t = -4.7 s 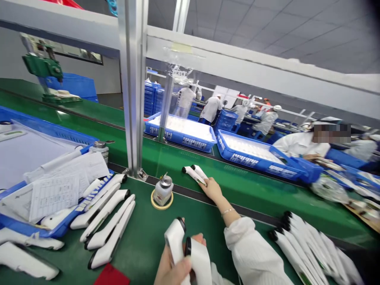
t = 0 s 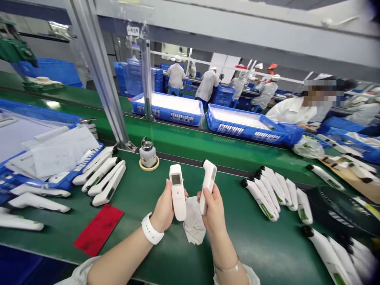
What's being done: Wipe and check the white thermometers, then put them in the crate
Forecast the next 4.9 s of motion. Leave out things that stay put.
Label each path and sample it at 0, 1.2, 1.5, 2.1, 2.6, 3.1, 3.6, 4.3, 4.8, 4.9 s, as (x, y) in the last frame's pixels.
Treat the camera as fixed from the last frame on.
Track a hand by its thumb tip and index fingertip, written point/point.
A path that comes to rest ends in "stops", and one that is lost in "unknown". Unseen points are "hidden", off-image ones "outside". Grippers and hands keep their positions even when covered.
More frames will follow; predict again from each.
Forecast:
white wiping cloth: (194, 222) (194, 222) (194, 222) (194, 222) (194, 222) (194, 222) (194, 219) (195, 196) (217, 185) (202, 193)
white thermometer: (178, 192) (172, 197) (172, 197) (173, 196) (173, 196) (176, 196) (173, 199) (178, 211) stops
white thermometer: (207, 186) (187, 198) (188, 199) (190, 199) (190, 199) (186, 198) (182, 200) (185, 223) (188, 220) (186, 223)
left hand: (172, 179)/(186, 183) (166, 180)/(180, 178) (166, 181)/(180, 178) (167, 184)/(178, 180) (168, 185)/(177, 182) (180, 193)/(180, 179) (181, 193)/(182, 186) (191, 219)/(190, 197) (191, 219)/(195, 202) (191, 220)/(194, 203)
right hand: (203, 186)/(203, 181) (198, 195)/(188, 185) (198, 198)/(189, 186) (196, 197)/(190, 187) (196, 197)/(192, 187) (183, 204)/(193, 184) (189, 219)/(189, 200) (193, 198)/(188, 196) (218, 189)/(213, 181) (211, 195)/(203, 186)

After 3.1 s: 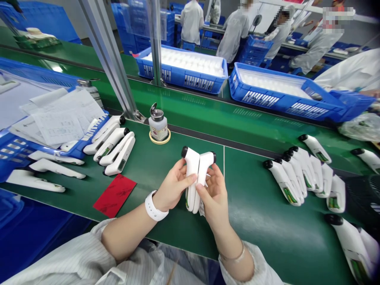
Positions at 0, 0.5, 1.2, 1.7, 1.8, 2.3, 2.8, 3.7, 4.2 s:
white wiping cloth: (202, 207) (207, 197) (212, 176) (243, 167) (223, 175) (204, 186) (199, 180) (250, 203) (218, 186)
white thermometer: (191, 176) (187, 177) (192, 191) (193, 192) (193, 193) (189, 205) (185, 207) (195, 196) (196, 197)
white thermometer: (202, 177) (197, 179) (199, 203) (203, 202) (201, 205) (196, 217) (193, 220) (202, 206) (202, 207)
left hand: (198, 173)/(196, 157) (198, 174)/(197, 164) (209, 202)/(207, 178) (209, 203)/(213, 183) (209, 204)/(212, 184) (207, 215)/(212, 191) (201, 175)/(213, 183) (201, 180)/(211, 181) (201, 180)/(213, 183)
right hand: (198, 184)/(211, 163) (203, 198)/(204, 179) (210, 179)/(206, 176) (246, 173)/(241, 163) (237, 179)/(227, 168) (204, 192)/(202, 187) (195, 195)/(191, 193) (302, 193)/(327, 193) (218, 178)/(221, 176)

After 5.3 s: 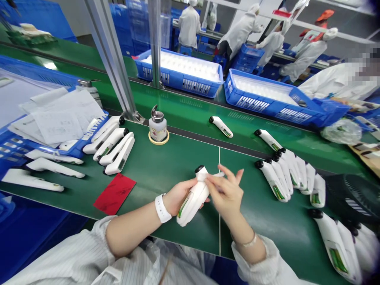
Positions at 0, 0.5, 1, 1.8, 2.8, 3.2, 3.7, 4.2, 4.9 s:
white wiping cloth: (207, 179) (211, 176) (196, 173) (205, 174) (188, 164) (221, 177) stops
white thermometer: (190, 199) hidden hidden (177, 176) (178, 186) (176, 175) (180, 181) (182, 179) (187, 176)
white thermometer: (197, 203) hidden hidden (185, 176) (184, 191) (185, 176) (201, 186) (208, 185) (203, 184)
pair of white thermometers: (221, 127) (221, 127) (221, 127) (244, 130) (266, 183) stops
right hand: (204, 190)/(198, 191) (203, 198)/(196, 184) (199, 194)/(193, 177) (242, 138)/(244, 141) (192, 187)/(184, 183) (203, 194)/(197, 186) (208, 178)/(194, 177) (215, 178)/(204, 176) (206, 178)/(204, 166)

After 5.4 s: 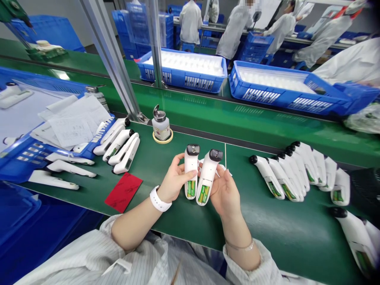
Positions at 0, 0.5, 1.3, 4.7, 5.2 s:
left hand: (198, 170)/(190, 155) (187, 160)/(188, 150) (194, 165)/(196, 162) unknown
right hand: (224, 168)/(210, 160) (220, 169)/(212, 161) (217, 171)/(214, 158) unknown

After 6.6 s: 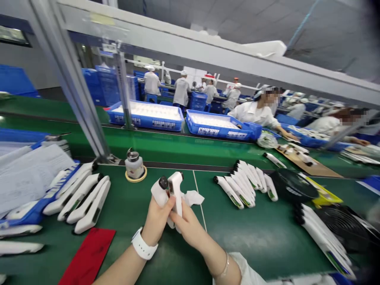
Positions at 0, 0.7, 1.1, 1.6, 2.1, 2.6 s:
pair of white thermometers: (169, 198) (171, 205) (172, 203) (172, 205) (172, 207) (170, 206)
left hand: (173, 195)/(170, 188) (156, 187)/(163, 183) (157, 188)/(162, 182) (165, 195)/(162, 186) (168, 196)/(165, 187) (174, 202)/(173, 193)
right hand: (171, 210)/(168, 194) (178, 197)/(173, 190) (179, 196)/(173, 189) (169, 213)/(169, 194) (171, 210)/(170, 192) (183, 200)/(183, 190)

